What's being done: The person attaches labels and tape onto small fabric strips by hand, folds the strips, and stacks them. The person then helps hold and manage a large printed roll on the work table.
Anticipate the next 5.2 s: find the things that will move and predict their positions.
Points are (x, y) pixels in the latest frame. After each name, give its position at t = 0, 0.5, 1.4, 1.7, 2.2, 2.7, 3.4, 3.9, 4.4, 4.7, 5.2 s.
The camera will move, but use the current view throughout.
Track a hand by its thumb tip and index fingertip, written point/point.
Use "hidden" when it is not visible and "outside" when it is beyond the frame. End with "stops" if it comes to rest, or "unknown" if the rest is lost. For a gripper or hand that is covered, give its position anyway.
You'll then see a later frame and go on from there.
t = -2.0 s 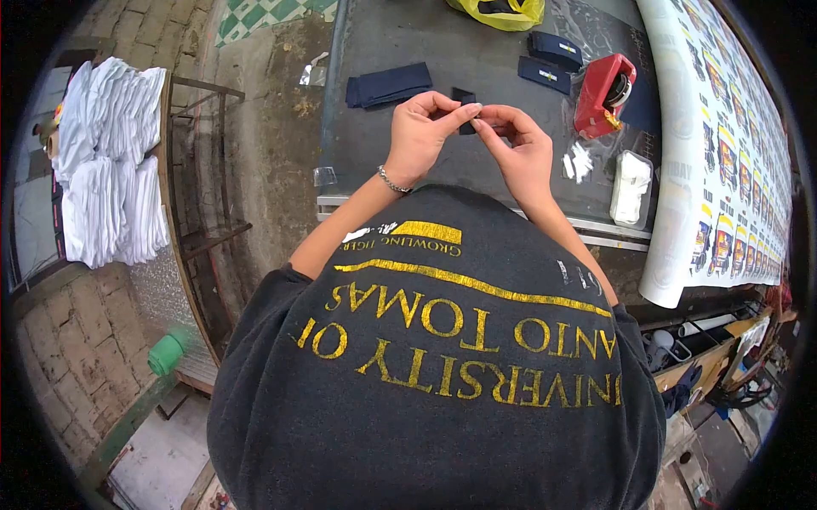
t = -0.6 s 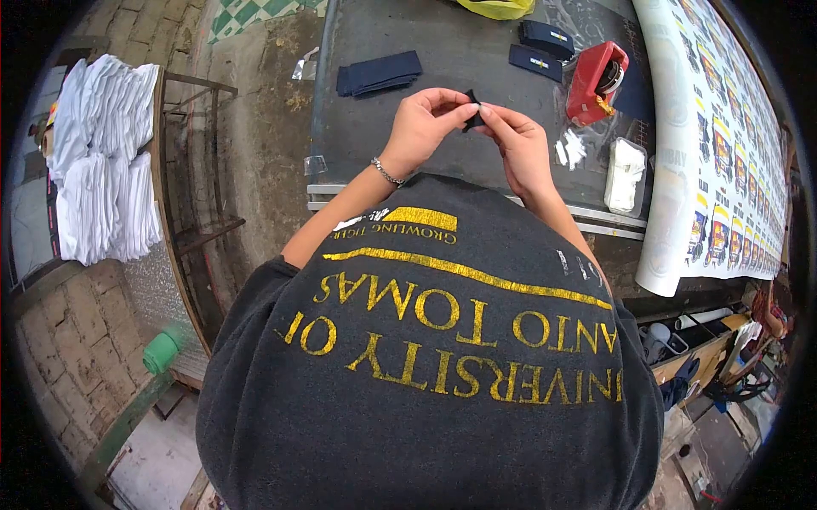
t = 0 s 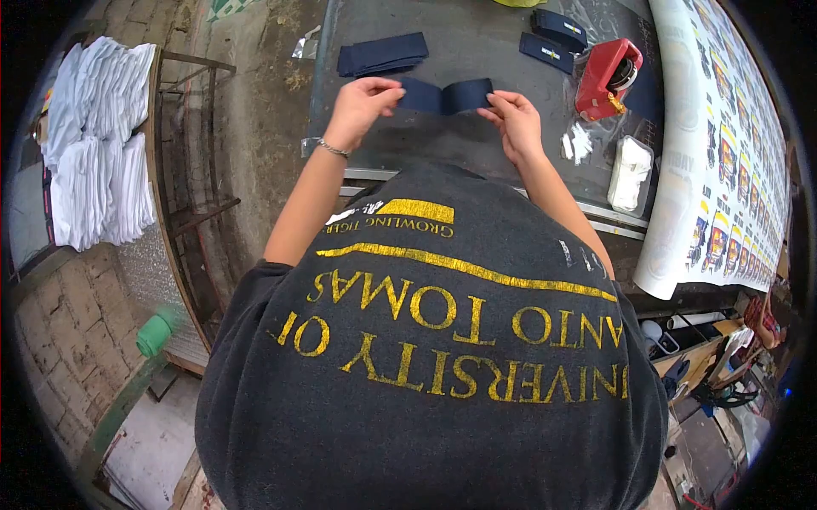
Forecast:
navy fabric strip: (419, 97) (391, 105) stops
small white printed label: hidden hidden hidden hidden hidden hidden (566, 147) (556, 139) (467, 94) stops
left hand: (402, 93)/(400, 89) (440, 108)/(436, 72) (444, 94)/(432, 91) (444, 97)/(432, 93) (440, 100)/(437, 83) (437, 105)/(440, 84) (447, 119)/(453, 105) (461, 124)/(461, 110) (458, 91)/(448, 86) (449, 100)/(446, 92) (451, 120)/(455, 99)
right hand: (489, 96)/(490, 94) (497, 107)/(494, 97) (493, 111)/(492, 104) (493, 114)/(492, 105) (494, 112)/(495, 92) (493, 114)/(494, 93) (569, 157)/(574, 159) (560, 147)/(562, 146) (479, 95)/(478, 93) stops

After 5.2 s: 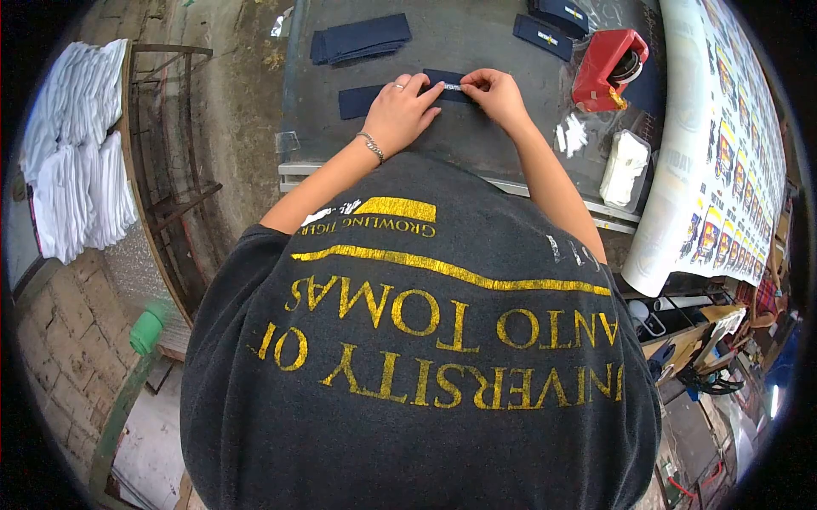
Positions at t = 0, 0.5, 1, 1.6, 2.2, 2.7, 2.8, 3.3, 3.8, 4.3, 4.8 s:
small piece of yellow tape: hidden hidden hidden hidden hidden hidden hidden hidden (613, 91) (608, 100) (554, 104)
right hand: (463, 87)/(464, 84) (475, 100)/(469, 89) (473, 108)/(467, 90) (472, 109)/(468, 91) (471, 109)/(467, 90) (471, 112)/(466, 94) (470, 114)/(466, 95) (623, 101)/(621, 103) (619, 88)/(618, 91) (610, 102)/(602, 103) (561, 100)/(562, 103)

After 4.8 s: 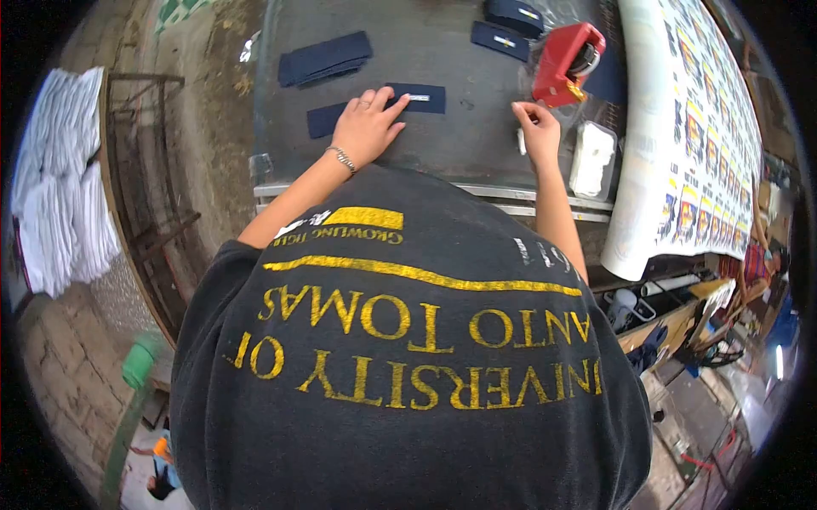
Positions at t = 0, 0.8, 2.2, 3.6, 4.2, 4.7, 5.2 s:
navy fabric strip: (416, 98) (416, 98) (416, 98) (420, 99) (487, 65) stops
navy fabric strip: (327, 120) (327, 120) (327, 120) (327, 120) (339, 115) (365, 118) (377, 121)
small white printed label: (417, 98) (418, 99) (419, 99) (418, 98) (487, 65) stops
small piece of yellow tape: (514, 105) (416, 76) (419, 98) (419, 99) (488, 65) stops
left hand: (400, 124)/(406, 97) (401, 123)/(406, 98) (404, 122)/(409, 99) (402, 115)/(407, 91) (329, 124)/(319, 106) (355, 117)/(349, 106) (367, 118)/(362, 107)
right hand: (522, 100)/(523, 103) (423, 84)/(419, 80) (422, 95)/(420, 92) (432, 104)/(439, 88) (499, 72)/(513, 54) (601, 478)/outside (595, 476)/outside

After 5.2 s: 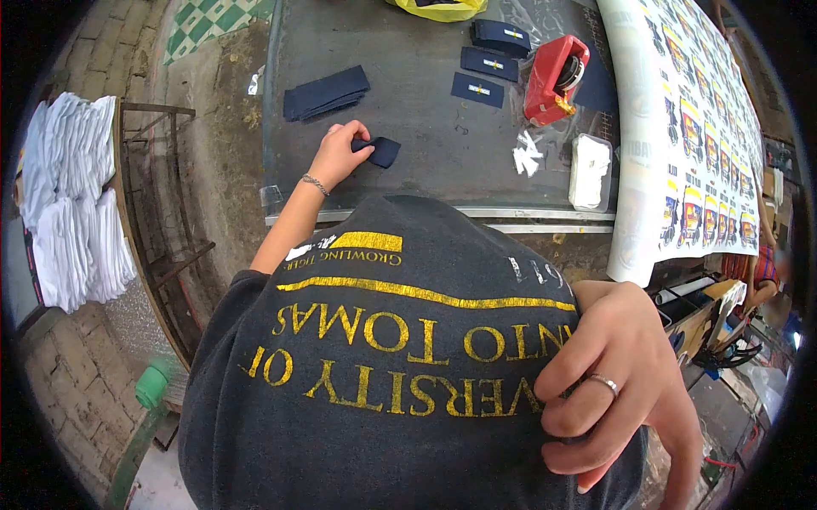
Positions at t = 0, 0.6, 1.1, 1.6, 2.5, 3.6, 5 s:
left hand: (369, 150)/(363, 139) (378, 146)/(371, 130) (445, 78)/(443, 73) (461, 64)/(460, 62) (465, 63)/(458, 43) (463, 60)/(461, 49) (471, 57)/(460, 58)
right hand: (584, 475)/outside (492, 80)/(495, 80) (466, 68)/(476, 67) (476, 63)/(483, 65) (495, 69)/(499, 63) (496, 71)/(497, 59) (508, 68)/(527, 63)

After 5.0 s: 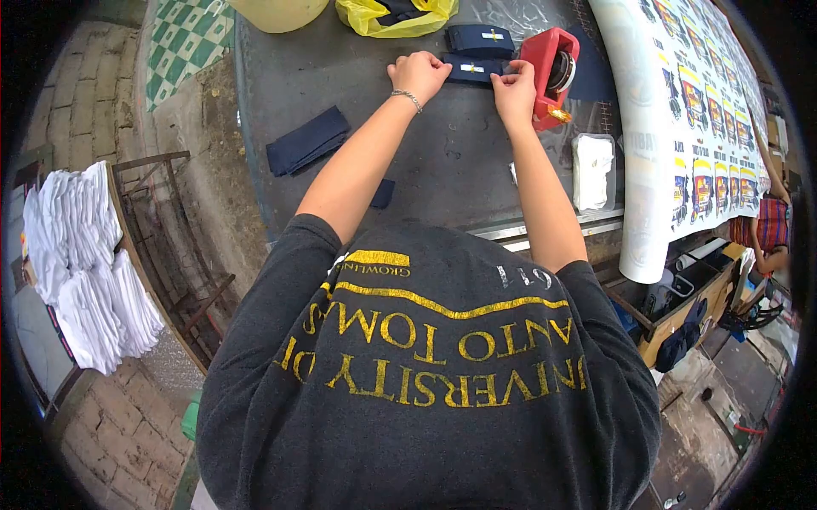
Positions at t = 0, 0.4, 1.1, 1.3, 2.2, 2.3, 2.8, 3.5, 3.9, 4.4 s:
navy fabric strip: (382, 194) (382, 194) (381, 195) (382, 146) (396, 149) (399, 154) stops
left hand: (450, 68)/(439, 71) (449, 74)/(431, 72) (356, 192)/(347, 174) (356, 159)/(372, 165) (375, 161)/(365, 158) (375, 168)/(365, 165) (377, 175)/(368, 175) (375, 174)/(374, 154) stops
right hand: (492, 74)/(511, 64) (491, 80)/(507, 66) (392, 189)/(388, 179) (407, 160)/(407, 138) (425, 150)/(422, 143) (427, 156)/(425, 149) (429, 161)/(425, 149) stops

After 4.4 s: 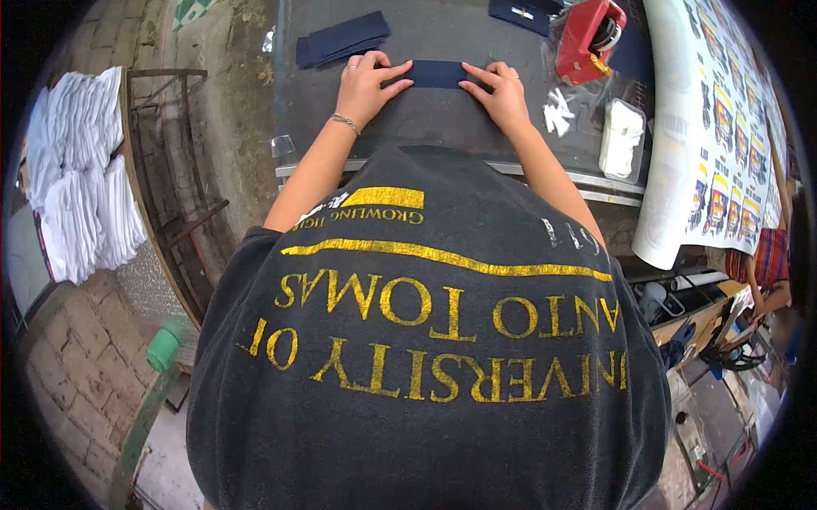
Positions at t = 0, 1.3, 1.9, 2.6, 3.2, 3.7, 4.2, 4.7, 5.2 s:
small white printed label: hidden (554, 97) (447, 74) (435, 66) (436, 76) stops
left hand: (406, 84)/(410, 66) (429, 90)/(430, 72) (442, 80)/(435, 74) (413, 74)/(406, 67) (416, 87)/(417, 74) (409, 80)/(413, 65) (413, 80)/(419, 66) (407, 86)/(427, 75) (407, 86)/(424, 77)
right hand: (463, 85)/(465, 66) (555, 102)/(564, 99) (456, 79)/(459, 75) (447, 64)/(451, 64) (444, 75)/(452, 74) (443, 74)/(451, 73) (443, 73)/(452, 71) (444, 73)/(453, 73) (458, 73)/(462, 65)

